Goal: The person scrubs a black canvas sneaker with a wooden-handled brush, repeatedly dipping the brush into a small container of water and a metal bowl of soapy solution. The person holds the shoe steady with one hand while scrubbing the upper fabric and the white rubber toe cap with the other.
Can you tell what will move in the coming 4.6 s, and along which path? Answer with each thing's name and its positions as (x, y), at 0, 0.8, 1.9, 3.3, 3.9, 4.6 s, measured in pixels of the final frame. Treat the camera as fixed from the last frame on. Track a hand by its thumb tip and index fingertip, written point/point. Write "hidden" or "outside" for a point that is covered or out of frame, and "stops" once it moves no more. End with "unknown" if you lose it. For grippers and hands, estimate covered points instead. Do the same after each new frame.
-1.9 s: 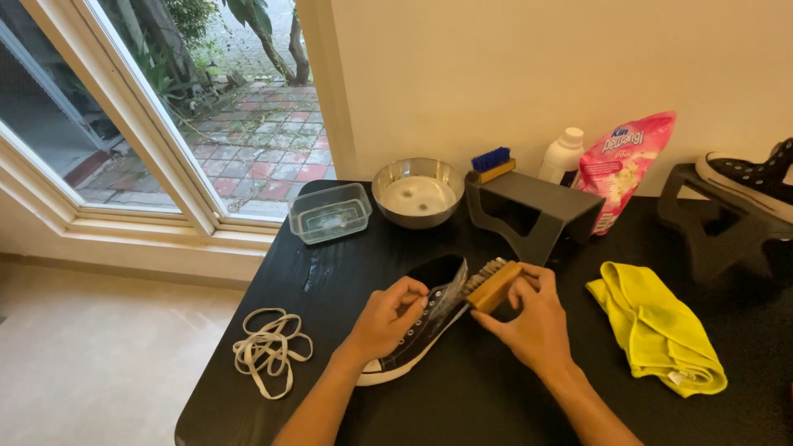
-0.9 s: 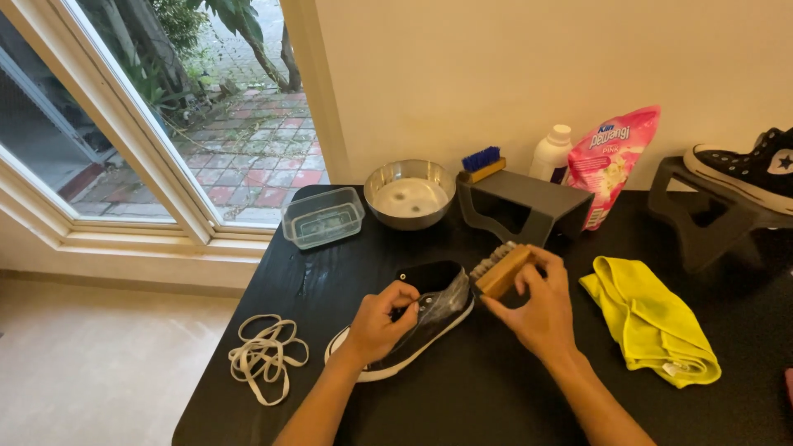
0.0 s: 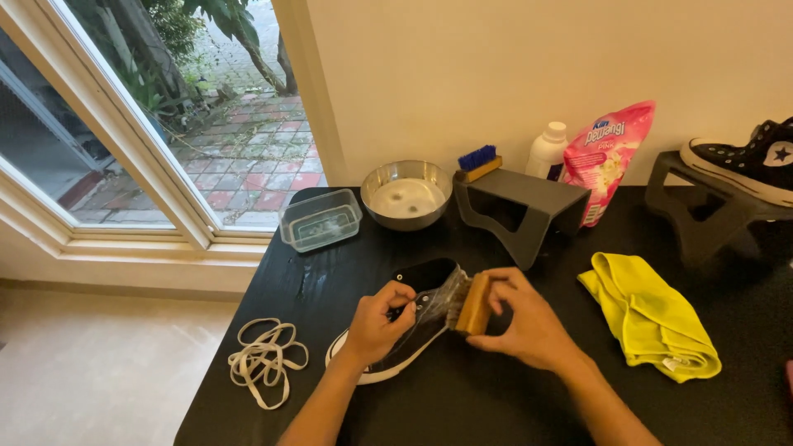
wooden scrub brush with pale bristles: (471, 304) (488, 293) (499, 276) (438, 327) (466, 295) (448, 314)
right hand: (471, 342)/(502, 316) (481, 331)/(515, 304) (493, 306)/(527, 289) (433, 364)/(468, 344) (456, 328)/(496, 321) (440, 351)/(476, 336)

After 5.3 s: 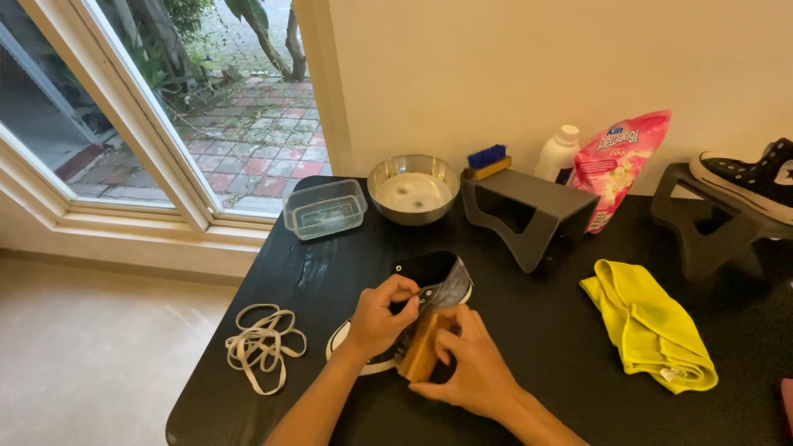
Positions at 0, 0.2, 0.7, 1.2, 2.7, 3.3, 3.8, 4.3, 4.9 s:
black canvas high-top sneaker: (409, 322) (412, 322) (409, 320) (414, 326) (371, 353) (371, 353) (406, 327) stops
wooden scrub brush with pale bristles: (423, 344) (485, 291) (434, 329) (479, 288) (455, 303) (460, 301) (464, 295) (453, 294) (466, 285)
left hand: (416, 298)/(417, 298) (417, 299)/(416, 296) (418, 298)/(418, 297) (417, 304)/(416, 308) outside (367, 335)/(395, 356) (419, 298)/(426, 289) (414, 294)/(420, 290) (418, 301)/(430, 285)
right hand: (413, 387)/(451, 367) (470, 320)/(514, 314) (428, 369)/(468, 352) (476, 320)/(514, 320) (449, 339)/(488, 337) (451, 335)/(488, 334) (453, 328)/(491, 332) (443, 327)/(486, 330) (447, 315)/(489, 325)

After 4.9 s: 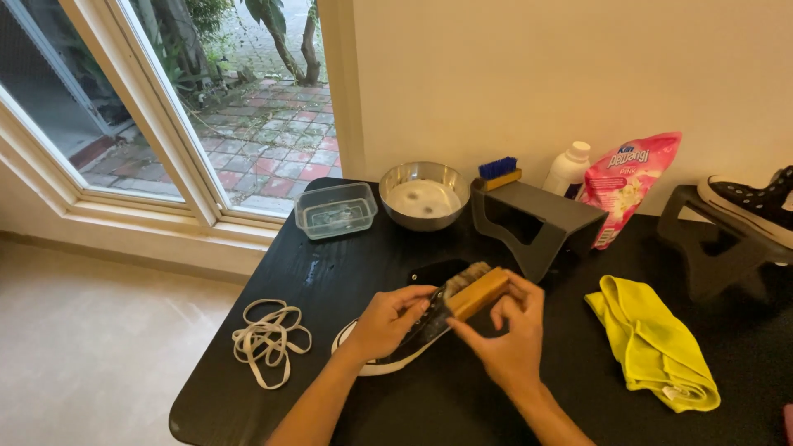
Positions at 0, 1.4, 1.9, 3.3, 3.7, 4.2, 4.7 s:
black canvas high-top sneaker: (419, 327) (416, 327) (412, 327) (402, 322) (402, 321) (411, 325) (413, 328)
wooden scrub brush with pale bristles: (475, 291) (467, 305) (448, 319) (424, 336) (425, 339) (487, 276) (465, 291)
left hand: (426, 304)/(438, 289) (423, 301)/(437, 291) (422, 295)/(434, 284) (406, 289)/(429, 285) (402, 282)/(426, 284) (415, 282)/(438, 290) (428, 300)/(433, 286)
right hand: (454, 320)/(495, 331) (460, 339)/(501, 333) (441, 352)/(478, 347) (426, 374)/(460, 365) (431, 378)/(460, 367) (469, 303)/(517, 310) (454, 325)/(501, 322)

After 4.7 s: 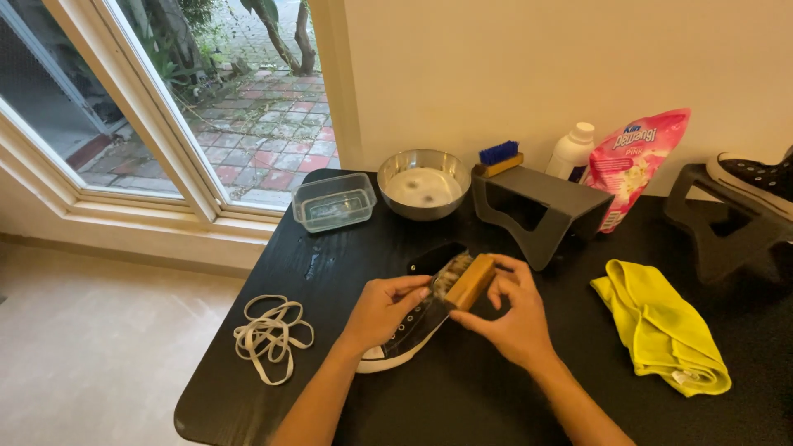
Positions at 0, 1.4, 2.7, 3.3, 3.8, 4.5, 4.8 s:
wooden scrub brush with pale bristles: (466, 280) (500, 270) (502, 265) (490, 270) (488, 276) (467, 295) (467, 293)
right hand: (455, 315)/(503, 311) (485, 299)/(526, 298) (486, 292)/(533, 292) (476, 298)/(517, 294) (475, 305)/(512, 309) (456, 326)/(494, 324) (455, 323)/(492, 322)

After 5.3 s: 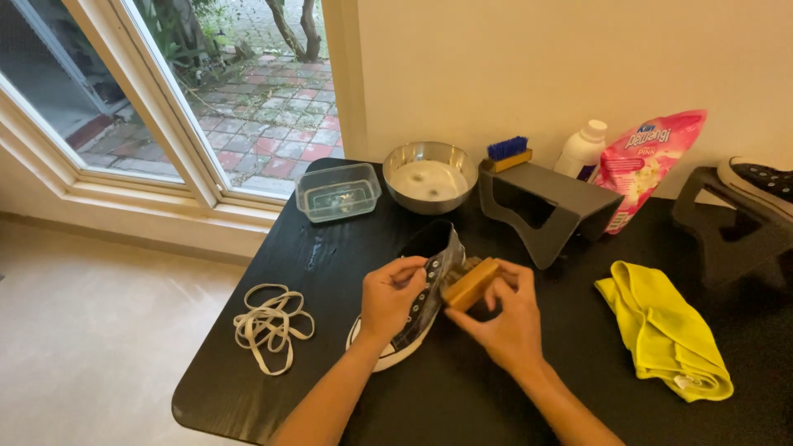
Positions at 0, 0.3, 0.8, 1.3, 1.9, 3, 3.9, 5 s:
wooden scrub brush with pale bristles: (468, 284) (470, 289) (489, 267) (478, 269) (375, 151) (337, 193) (337, 192) (339, 136)
left hand: (424, 271)/(431, 263) (429, 276)/(436, 268) (412, 286)/(417, 287) (402, 269)/(415, 269) (379, 249)/(384, 249) (377, 248)/(383, 246) stops
right hand: (452, 311)/(493, 314) (458, 320)/(494, 322) (475, 297)/(513, 302) (465, 300)/(498, 300) (361, 163)/(370, 139) (324, 201)/(337, 188) (319, 191)/(343, 180) (329, 104)/(361, 121)

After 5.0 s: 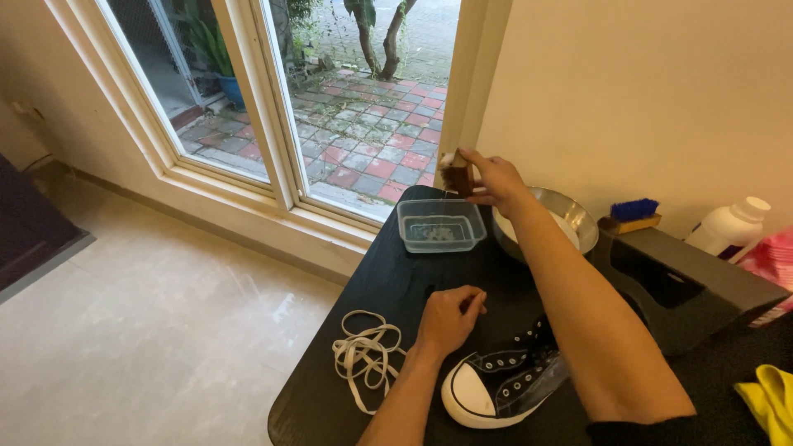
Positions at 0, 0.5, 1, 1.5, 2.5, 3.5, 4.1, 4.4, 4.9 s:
black canvas high-top sneaker: (523, 369) (523, 369) (523, 369) (523, 369) (523, 369) (532, 385) stops
wooden scrub brush with pale bristles: (456, 173) (455, 195) (466, 148) (458, 184) (616, 236) (589, 366) (611, 353) (623, 349) (597, 361)
left hand: (482, 295)/(486, 297) (483, 293)/(486, 297) (484, 296)/(488, 299) (484, 295)/(488, 298) (523, 325)/(525, 327) (554, 358)/(571, 342) (558, 368)/(572, 351) (560, 369)/(579, 352) (553, 366)/(570, 345)
right hand: (460, 143)/(478, 161) (457, 166)/(489, 177) (447, 151)/(483, 121) (454, 171)/(504, 148) (657, 225)/(637, 231) (573, 410)/(616, 390) (587, 382)/(629, 378) (597, 374)/(638, 373) (577, 395)/(620, 384)

